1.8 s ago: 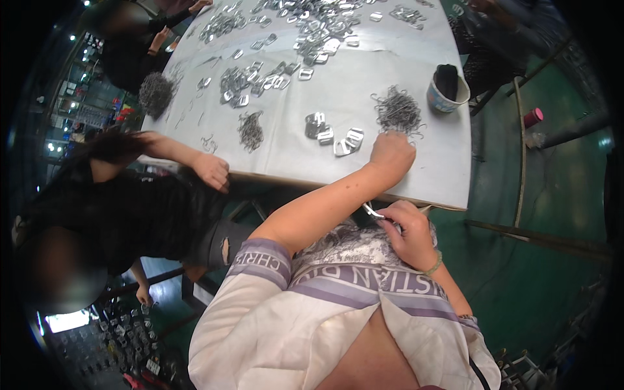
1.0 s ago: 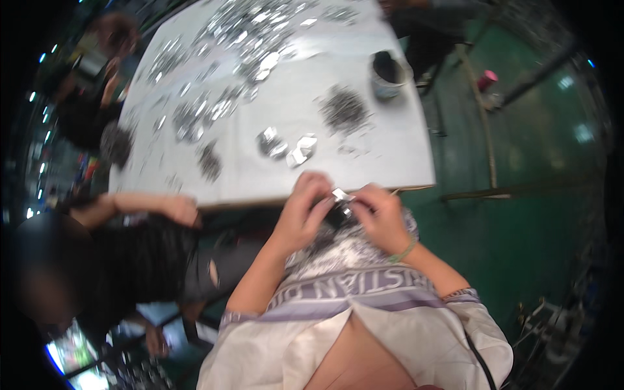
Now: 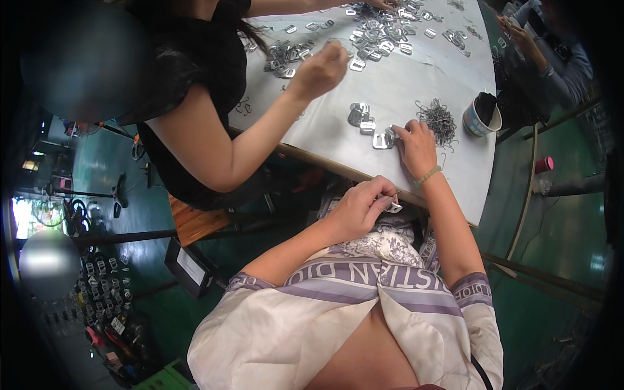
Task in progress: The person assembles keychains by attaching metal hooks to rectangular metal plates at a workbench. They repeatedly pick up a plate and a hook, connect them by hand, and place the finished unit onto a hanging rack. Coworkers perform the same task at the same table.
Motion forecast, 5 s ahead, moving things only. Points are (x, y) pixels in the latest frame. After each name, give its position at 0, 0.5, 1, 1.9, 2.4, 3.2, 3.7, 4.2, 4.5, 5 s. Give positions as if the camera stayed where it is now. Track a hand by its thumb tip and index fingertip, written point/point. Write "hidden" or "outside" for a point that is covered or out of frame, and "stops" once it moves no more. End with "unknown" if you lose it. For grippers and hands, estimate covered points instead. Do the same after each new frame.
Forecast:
chain of metal plates and hooks: (392, 206) (402, 191) (401, 204) (392, 205) (399, 204) (389, 199) (381, 200) (375, 196) (388, 187) (385, 194)
rectangular slotted metal plate: (391, 137) (406, 174) (406, 200) (398, 203) (403, 202) hidden hidden hidden hidden hidden
rectangular slotted metal plate: (380, 141) (380, 141) (380, 141) (380, 141) (380, 141) (380, 141) (380, 141) (393, 138) (393, 167) (394, 186)
small wire hook: hidden hidden hidden (408, 145) (409, 137) (390, 180) (388, 181) hidden hidden hidden
left hand: (387, 199)/(391, 196) (392, 192)/(393, 187) (408, 164)/(407, 164) (397, 153)/(398, 150) (396, 141)/(404, 138) (393, 192)/(395, 185) (378, 191)/(382, 187) (373, 186)/(376, 183) (384, 186)/(382, 181) (367, 155)/(370, 148)
right hand: (401, 139)/(399, 130) (406, 182)/(402, 182) (405, 212)/(407, 205) (398, 213)/(401, 209) (401, 213)/(404, 208) (401, 202)/(402, 195) (406, 174)/(406, 165) (395, 134)/(396, 138) (400, 167)/(397, 169) (403, 192)/(400, 190)

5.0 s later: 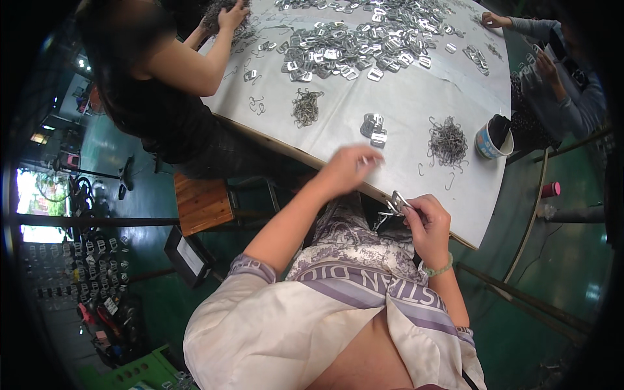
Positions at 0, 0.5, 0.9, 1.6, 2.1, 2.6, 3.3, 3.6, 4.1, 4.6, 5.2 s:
chain of metal plates and hooks: (390, 209) (393, 211) (389, 217) (387, 225) (391, 217) (393, 216) (387, 216) (386, 204) (396, 207) (396, 209) (389, 209)
rectangular slotted metal plate: (399, 202) (396, 209) (393, 214) (389, 224) (395, 213) hidden hidden hidden hidden hidden hidden
rectangular slotted metal plate: hidden hidden (371, 122) (359, 130) (359, 130) (359, 130) (367, 127) (394, 163) (398, 195) (406, 209) (392, 204)
small wire hook: (449, 181) (449, 181) (449, 181) (461, 174) (412, 180) (395, 206) hidden hidden hidden hidden hidden
left hand: (375, 167)/(380, 161) (388, 133)/(390, 129) (370, 128)/(366, 118) (444, 190)/(443, 186) (401, 187)/(398, 184) (389, 212)/(393, 207) (380, 217)/(383, 213) (380, 204)/(382, 198) (387, 214)/(390, 207) (365, 135)/(361, 123) (378, 81)/(368, 66)
right hand: (407, 209)/(405, 206) (400, 219)/(400, 215) (397, 224)/(398, 218) (393, 233)/(394, 227) (400, 223)/(398, 218) (397, 218)/(396, 211) (368, 129)/(370, 121) (398, 164)/(395, 168) (401, 204)/(402, 200) (406, 219)/(409, 215) (393, 218)/(396, 211)

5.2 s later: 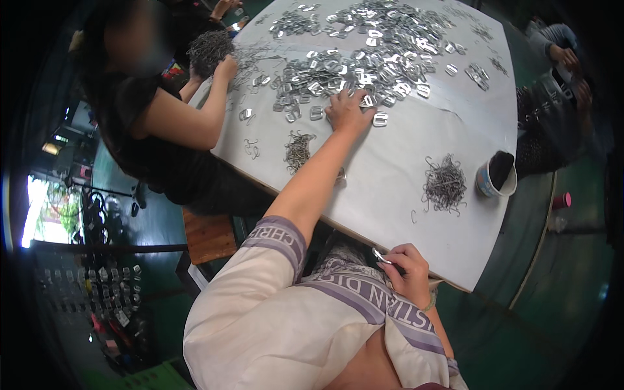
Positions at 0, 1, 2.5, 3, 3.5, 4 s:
chain of metal plates and hooks: (379, 256) (379, 265) (394, 262) (388, 274) (396, 262) (393, 259)
handful of metal plates: (353, 100) (379, 149) stops
rectangular slotted metal plate: hidden (415, 182) (415, 182) (416, 177) (401, 249) (393, 257)
small wire hook: hidden (457, 121) (400, 256) hidden hidden hidden
left hand: (375, 114)/(365, 97) (446, 137)/(453, 124) (389, 259)/(392, 255) (385, 268)/(389, 265) (389, 258)/(390, 252) (379, 263)/(384, 259)
right hand: (383, 265)/(386, 259) (378, 276)/(383, 270) (394, 266)/(396, 260) (421, 184)/(426, 174) (414, 246)/(411, 249) (403, 266)/(402, 260)

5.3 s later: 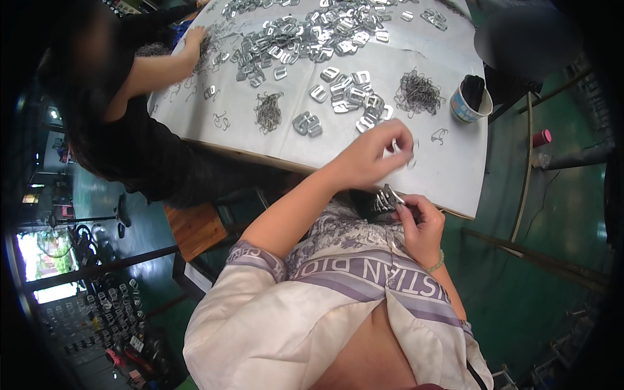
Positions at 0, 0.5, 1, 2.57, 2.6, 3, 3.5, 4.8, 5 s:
chain of metal plates and hooks: (387, 200) (387, 202) (379, 209) (380, 211) (380, 208) (380, 209) (376, 213) (379, 204) (377, 207)
rectangular slotted metal plate: (365, 124) (365, 124) (364, 126) (387, 209) (388, 205) (387, 208) (383, 212) hidden hidden
small wire hook: (412, 153) (392, 189) hidden hidden hidden hidden hidden hidden hidden
tangled bunch of wire hooks: (418, 93) (418, 93) (418, 93) (427, 90) (427, 88) (414, 70) stops
small wire hook: hidden hidden hidden hidden hidden hidden (398, 131) (383, 192) hidden
left hand: (407, 158)/(404, 152) (381, 198)/(383, 192) (373, 208)/(374, 202) (420, 81)/(421, 71) (419, 77)/(421, 67) (418, 93)/(421, 92) (391, 130)/(391, 129) (375, 200)/(375, 194) (371, 205)/(374, 199)
right hand: (401, 207)/(401, 202) (396, 205)/(395, 201) (362, 131)/(368, 117) (387, 221)/(385, 211) (387, 221)/(385, 210) (386, 221)/(383, 211) (382, 223)/(380, 213) (382, 207)/(379, 198) (401, 167)/(399, 163)

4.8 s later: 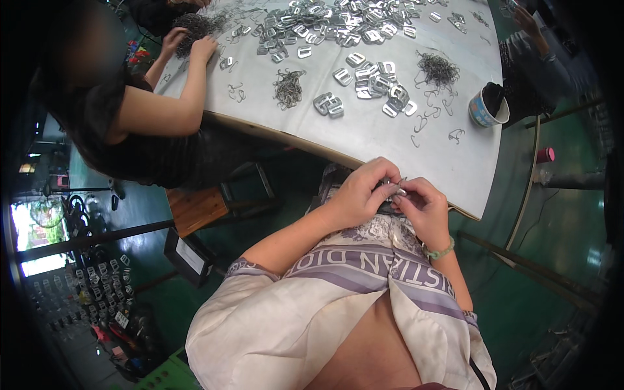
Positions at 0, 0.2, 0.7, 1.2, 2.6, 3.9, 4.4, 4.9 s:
chain of metal plates and hooks: (395, 193) (395, 195) (393, 198) (391, 180) (406, 191) (403, 184) (394, 185) (407, 174)
rectangular slotted metal plate: (409, 108) (409, 108) (401, 97) (397, 153) (421, 186) hidden hidden hidden
rectangular slotted metal plate: hidden hidden hidden (408, 115) (408, 115) (408, 115) (403, 107) (413, 151)
small wire hook: hidden hidden hidden hidden (431, 113) (405, 169) hidden hidden
left hand: (392, 188)/(393, 183) (388, 193)/(392, 187) (386, 195)/(388, 189) (388, 183)/(386, 176) (417, 119)/(418, 116) (396, 178)/(397, 172) (389, 181)/(390, 174) (401, 176)/(398, 169)
right hand: (397, 197)/(395, 187) (418, 160)/(416, 156) (397, 102)/(407, 93) (404, 151)/(402, 152) (419, 196)/(419, 188) (409, 186)/(412, 169) (402, 106)/(408, 104) (418, 162)/(417, 156)

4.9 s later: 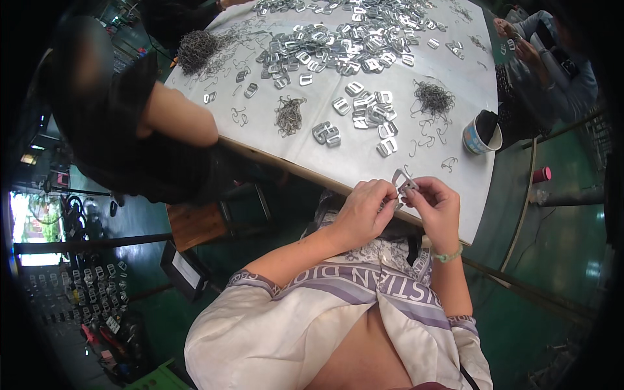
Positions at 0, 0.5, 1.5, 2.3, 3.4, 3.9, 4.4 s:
chain of metal plates and hooks: (398, 203) (394, 210) (388, 203) (363, 192) (136, 301) (147, 363) outside
rectangular slotted metal plate: (404, 182) (404, 205) (399, 200) hidden hidden hidden hidden
small wire hook: (412, 148) (412, 148) (396, 193) (362, 173) (36, 281) hidden hidden
left hand: (392, 205)/(390, 198) (389, 168)/(394, 164) (388, 207)/(388, 203) (357, 189)/(356, 180) (41, 289)/(38, 281) unknown
right hand: (410, 191)/(409, 185) (412, 216)/(409, 212) (404, 206)/(405, 205) (388, 192)/(390, 187) unknown

